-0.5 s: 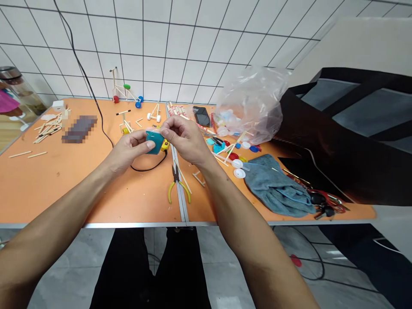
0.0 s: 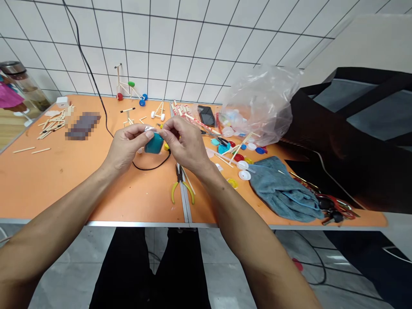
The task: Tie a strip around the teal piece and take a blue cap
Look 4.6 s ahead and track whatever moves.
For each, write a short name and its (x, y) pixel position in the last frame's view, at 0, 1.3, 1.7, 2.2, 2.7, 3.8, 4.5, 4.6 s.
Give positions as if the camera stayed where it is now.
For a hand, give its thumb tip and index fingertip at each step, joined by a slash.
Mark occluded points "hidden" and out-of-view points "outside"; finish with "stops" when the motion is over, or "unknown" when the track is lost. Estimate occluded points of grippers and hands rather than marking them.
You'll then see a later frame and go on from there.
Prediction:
left hand: (158, 130)/(154, 132) (160, 133)/(152, 140) (145, 112)/(148, 129) (157, 129)/(148, 138) (154, 125)/(147, 136) (156, 128)/(148, 139) (159, 131)/(151, 137) (158, 130)/(150, 136)
right hand: (155, 124)/(166, 136) (150, 131)/(160, 140) (153, 128)/(162, 138) (147, 127)/(158, 139) (151, 126)/(162, 138) (150, 128)/(160, 139) stops

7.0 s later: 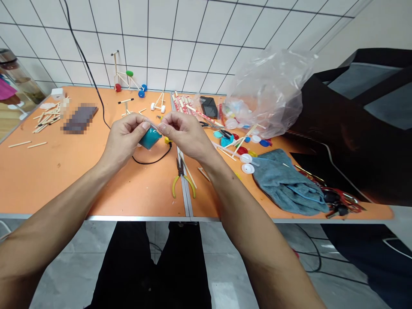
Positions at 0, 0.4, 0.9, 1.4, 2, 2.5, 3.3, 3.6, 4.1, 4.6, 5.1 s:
teal piece in clear plastic: (150, 137) (151, 140) (151, 141) (152, 143) (151, 143) (147, 133) (150, 120) stops
left hand: (157, 120)/(150, 129) (159, 122)/(153, 131) (162, 122)/(155, 132) (163, 126)/(156, 134) (163, 125)/(154, 132) (154, 114)/(143, 119) (156, 122)/(149, 129) stops
right hand: (148, 121)/(163, 131) (152, 122)/(164, 135) (153, 128)/(164, 138) (153, 132)/(163, 138) (153, 131)/(161, 137) (153, 127)/(158, 130) (157, 125)/(151, 131) (153, 128)/(144, 127) stops

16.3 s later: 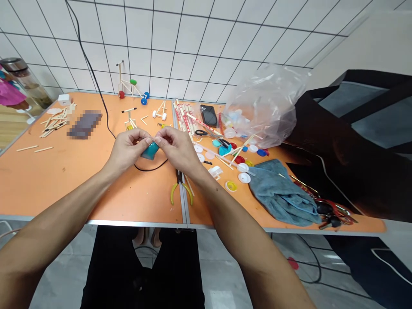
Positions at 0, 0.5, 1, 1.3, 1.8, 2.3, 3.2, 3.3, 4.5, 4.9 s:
teal piece in clear plastic: (151, 150) (150, 148) (150, 149) (150, 149) (150, 150) (151, 154) (150, 152) (152, 151) (159, 140) (160, 139)
right hand: (151, 135)/(156, 143) (153, 136)/(154, 142) (156, 137)/(153, 143) (153, 136)/(153, 142) (154, 140)/(154, 144) (154, 145)/(158, 148) (151, 157)/(141, 149) (150, 155)/(141, 145) (151, 145)/(148, 131) (151, 145)/(148, 131)

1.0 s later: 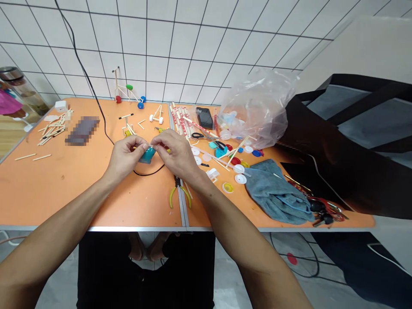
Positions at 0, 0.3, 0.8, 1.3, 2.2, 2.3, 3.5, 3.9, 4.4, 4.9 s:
teal piece in clear plastic: (148, 154) (148, 154) (148, 155) (149, 159) (148, 158) (150, 157) (156, 145) stops
left hand: (149, 145)/(146, 148) (150, 145)/(147, 149) (151, 146)/(146, 150) (156, 149)/(150, 152) (151, 141)/(143, 151) (152, 142)/(146, 145) (154, 140)/(144, 149) (151, 139)/(143, 147) (151, 140)/(145, 145) (155, 144)/(144, 147)
right hand: (154, 142)/(150, 148) (151, 142)/(150, 147) (151, 145)/(152, 149) (152, 150)/(155, 153) (148, 164)/(139, 155) (148, 162)/(139, 151) (149, 150)/(145, 136) stops

